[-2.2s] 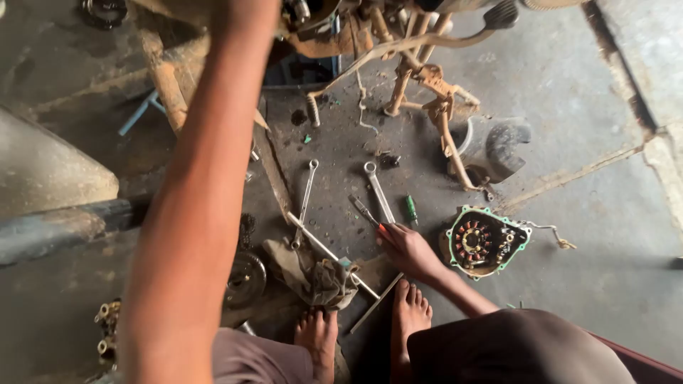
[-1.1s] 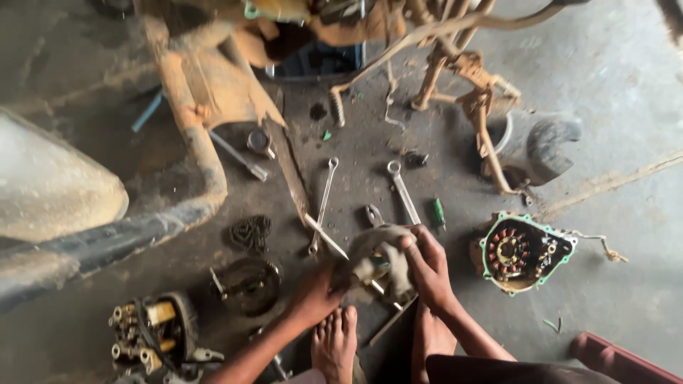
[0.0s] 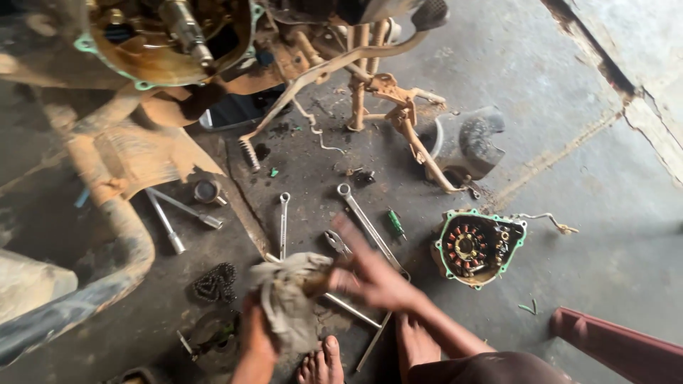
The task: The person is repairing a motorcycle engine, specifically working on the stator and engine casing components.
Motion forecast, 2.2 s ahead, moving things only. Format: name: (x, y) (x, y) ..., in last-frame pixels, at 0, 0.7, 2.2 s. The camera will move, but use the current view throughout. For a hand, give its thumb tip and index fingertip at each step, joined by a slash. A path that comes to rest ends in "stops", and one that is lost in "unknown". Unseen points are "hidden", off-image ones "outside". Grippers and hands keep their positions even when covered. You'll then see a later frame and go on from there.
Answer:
dirty grey rag: (290, 299) (303, 291) (306, 281)
rusty footrest bracket with side stand: (403, 109) (403, 109) (437, 89)
left hand: (266, 286)/(278, 279) (262, 295)/(276, 281) (289, 303)/(276, 283)
right hand: (340, 272)/(346, 218) (394, 101)/(409, 64) (408, 106)/(435, 73)

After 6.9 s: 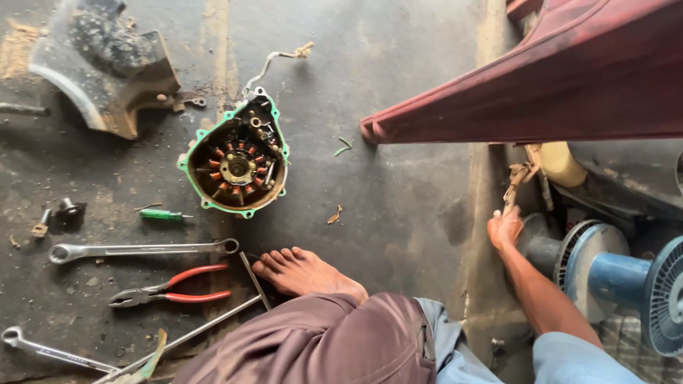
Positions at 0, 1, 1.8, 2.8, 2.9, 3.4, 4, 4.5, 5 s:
right hand: (498, 211)/(510, 209) (263, 342)/(254, 318) outside outside outside outside outside outside outside

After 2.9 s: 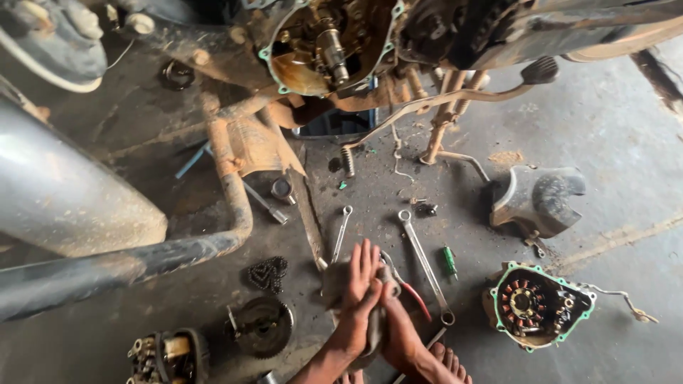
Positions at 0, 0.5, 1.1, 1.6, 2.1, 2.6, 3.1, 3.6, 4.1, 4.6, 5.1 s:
dirty grey rag: (363, 299) (404, 279) (329, 298) (358, 290) (373, 318) (418, 301) (340, 311) (344, 325) (356, 317) (418, 356) hidden
left hand: (375, 283)/(358, 241) (397, 323)/(405, 317) (342, 280)/(348, 281) (363, 284)/(373, 290) (357, 281)/(342, 248) (396, 322)/(399, 289) (329, 291)/(345, 284) (359, 306)/(352, 283) (353, 307)/(356, 295) (354, 291)/(361, 278) outside
right hand: (398, 279)/(375, 270) (464, 271)/(428, 253) (357, 313)/(365, 293) (376, 315)/(368, 285) (360, 314)/(354, 290) (433, 258)/(416, 259) (353, 324)/(344, 307) (369, 303)/(354, 277) (378, 318)/(373, 292) (436, 330)/(427, 317) (424, 26)/(423, 18)

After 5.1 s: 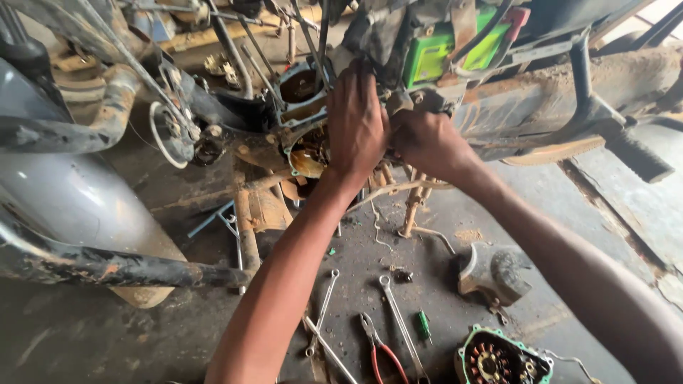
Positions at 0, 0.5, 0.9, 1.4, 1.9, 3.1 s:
left hand: (365, 91)/(361, 58) (344, 55)/(344, 58) (362, 33)/(358, 5) (350, 36)/(354, 13) (337, 16)/(339, 6) (355, 30)/(356, 21)
right hand: (397, 135)/(396, 130) (405, 157)/(398, 151) (403, 168)/(396, 164) (398, 176)/(389, 170) (394, 171)/(386, 168) (391, 178)/(380, 171)

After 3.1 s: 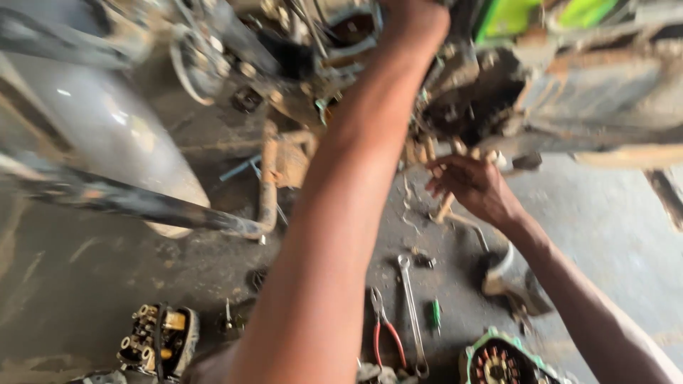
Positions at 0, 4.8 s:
right hand: (441, 178)/(429, 167) (404, 375)/(413, 377)

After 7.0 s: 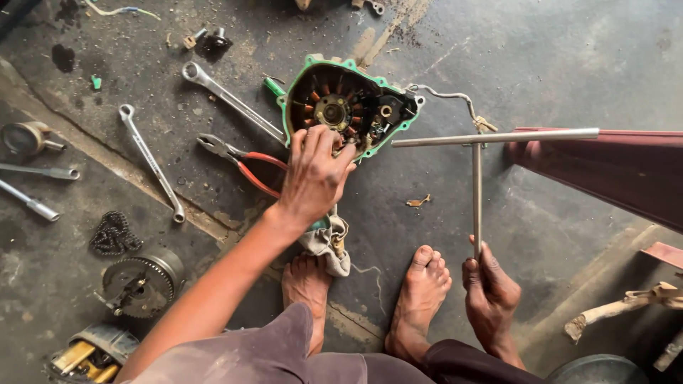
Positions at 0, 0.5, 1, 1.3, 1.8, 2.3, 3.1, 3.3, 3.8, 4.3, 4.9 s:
steel T-handle socket wrench: (477, 195) (462, 197) (437, 206) (433, 203) (430, 208) (424, 208) (427, 207) (452, 208) (460, 212) (459, 214) (437, 207)
left hand: (351, 168)/(348, 148) (354, 165)/(354, 154) (352, 168)/(352, 151) (351, 166)/(352, 144) (348, 168)/(350, 142) (341, 164)/(348, 143) (339, 161)/(347, 147) (339, 159)/(346, 146) (337, 158)/(344, 146) (343, 163)/(347, 148) (344, 164)/(347, 149)
right hand: (467, 262)/(475, 238) (457, 262)/(465, 241) (459, 264)/(465, 244) (457, 261)/(461, 240) (455, 267)/(458, 243) (450, 262)/(454, 243) (453, 264)/(458, 243) (453, 262)/(458, 242) (454, 263)/(458, 243) (451, 268)/(454, 245) (440, 260)/(445, 240)

